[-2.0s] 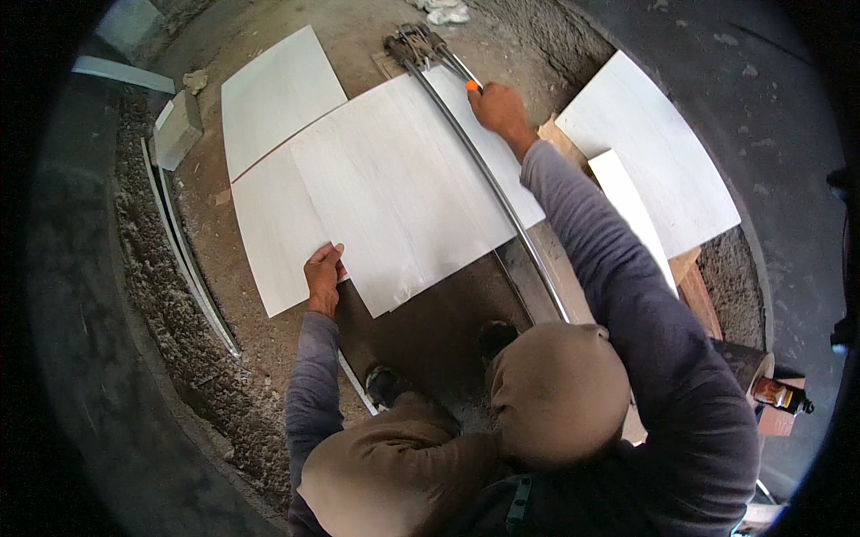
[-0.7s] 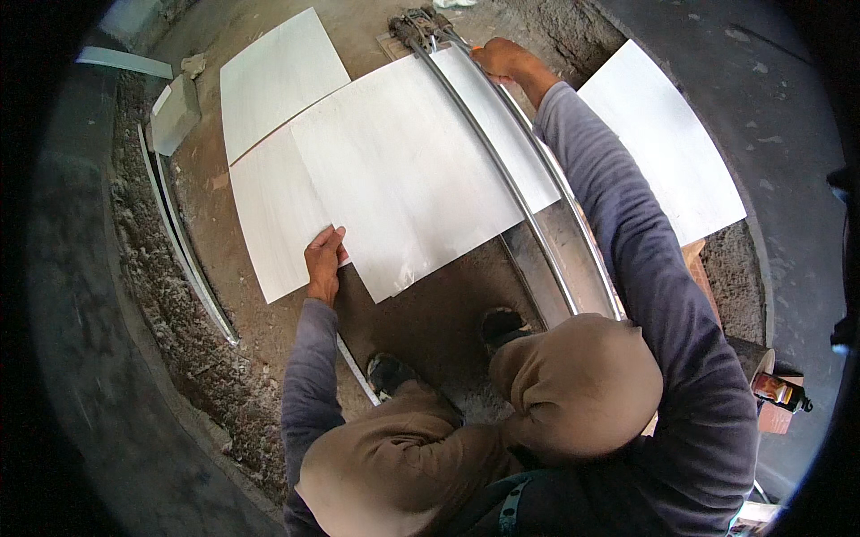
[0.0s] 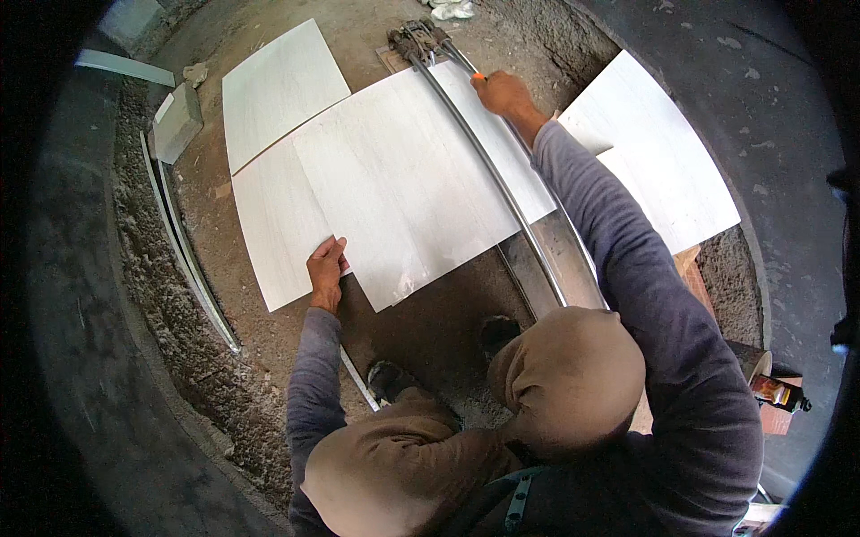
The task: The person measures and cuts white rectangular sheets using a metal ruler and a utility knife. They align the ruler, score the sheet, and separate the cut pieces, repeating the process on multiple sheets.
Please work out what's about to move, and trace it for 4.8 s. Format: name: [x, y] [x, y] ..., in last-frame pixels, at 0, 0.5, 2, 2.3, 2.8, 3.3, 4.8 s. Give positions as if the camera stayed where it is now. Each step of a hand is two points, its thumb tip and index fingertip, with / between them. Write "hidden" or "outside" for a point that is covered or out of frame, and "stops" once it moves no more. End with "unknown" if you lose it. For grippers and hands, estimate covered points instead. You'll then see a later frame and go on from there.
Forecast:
tile cutter lever with orange and black grip: [499, 91] [500, 95] [489, 76] stops
left hand: [343, 239]/[341, 237] [343, 238]/[342, 238] [344, 248]/[342, 241] [369, 280]/[368, 285] [366, 277]/[367, 294] [367, 282]/[373, 294] [366, 280]/[367, 281]
right hand: [472, 79]/[490, 86] [473, 81]/[492, 92] [553, 152]/[554, 160] [554, 159]/[554, 161] [545, 167]/[552, 171] [549, 128]/[554, 131] [538, 154]/[541, 157]

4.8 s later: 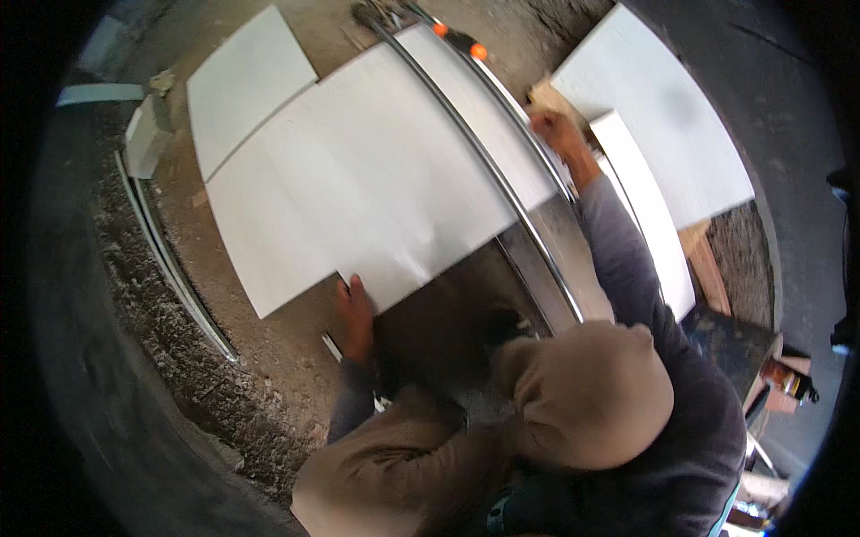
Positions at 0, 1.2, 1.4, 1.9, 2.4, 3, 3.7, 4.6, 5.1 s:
large white ceramic tile: [400, 164] [420, 192] [418, 189] [404, 157] [398, 152] [396, 156] [394, 160] [393, 156] [411, 158]
left hand: [353, 276]/[356, 275] [379, 321]/[383, 328] [378, 317]/[382, 319] [356, 273]/[361, 270] [352, 266]/[358, 268] [350, 271]/[356, 283] [351, 275]/[356, 285] [343, 271]/[348, 281] [343, 271]/[350, 281]
right hand: [530, 121]/[534, 125] [547, 159]/[556, 162] [544, 151]/[554, 154] [523, 117]/[538, 120] [517, 113]/[535, 118] [513, 111]/[529, 118] [512, 110]/[526, 116] [515, 113]/[529, 118] [528, 129]/[528, 118]

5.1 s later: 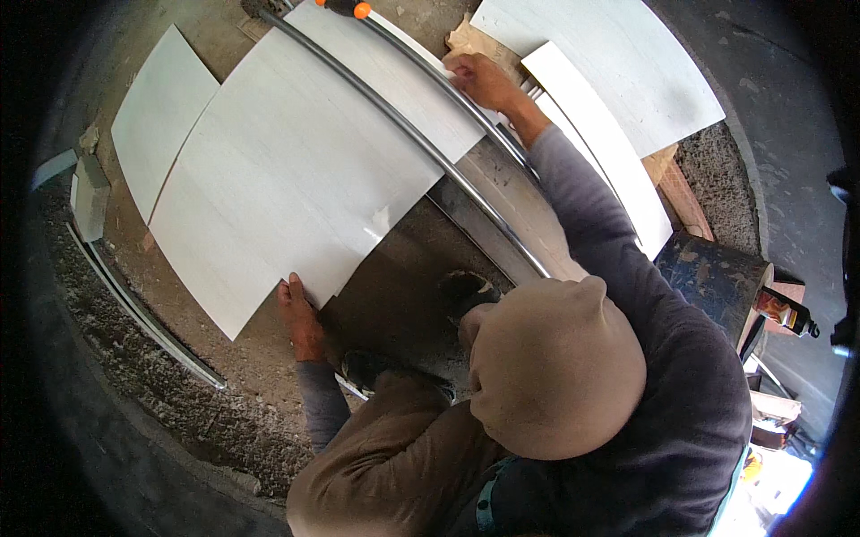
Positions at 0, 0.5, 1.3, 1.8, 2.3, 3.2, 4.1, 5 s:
large white ceramic tile: [329, 141] [329, 144] [316, 141] [318, 143] [318, 145] [317, 143] [317, 145] [285, 182]
tile cutter lever with orange and black grip: [341, 4] [341, 4] outside outside outside [362, 1] [364, 3] [352, 5]
left hand: [292, 275]/[302, 282] [292, 274]/[300, 278] [303, 270]/[302, 269] [304, 271]/[303, 269] [302, 271]/[301, 269] [302, 272]/[300, 265] [299, 271]/[301, 269] [288, 295]/[291, 288]
right hand: [452, 78]/[451, 67] [494, 129]/[472, 99] outside/[338, 6] outside outside outside [331, 2]/[359, 13] [405, 175]/[417, 137]

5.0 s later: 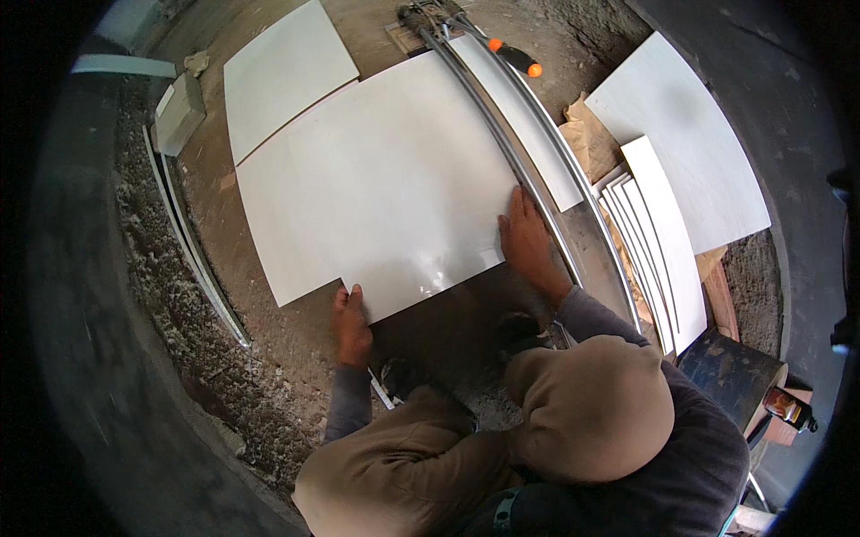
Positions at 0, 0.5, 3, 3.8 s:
large white ceramic tile: [395, 184] [382, 185] [317, 393] [361, 265]
left hand: [355, 286]/[359, 281] [337, 273]/[351, 283] [174, 399]/[225, 341] [279, 320]/[295, 309]

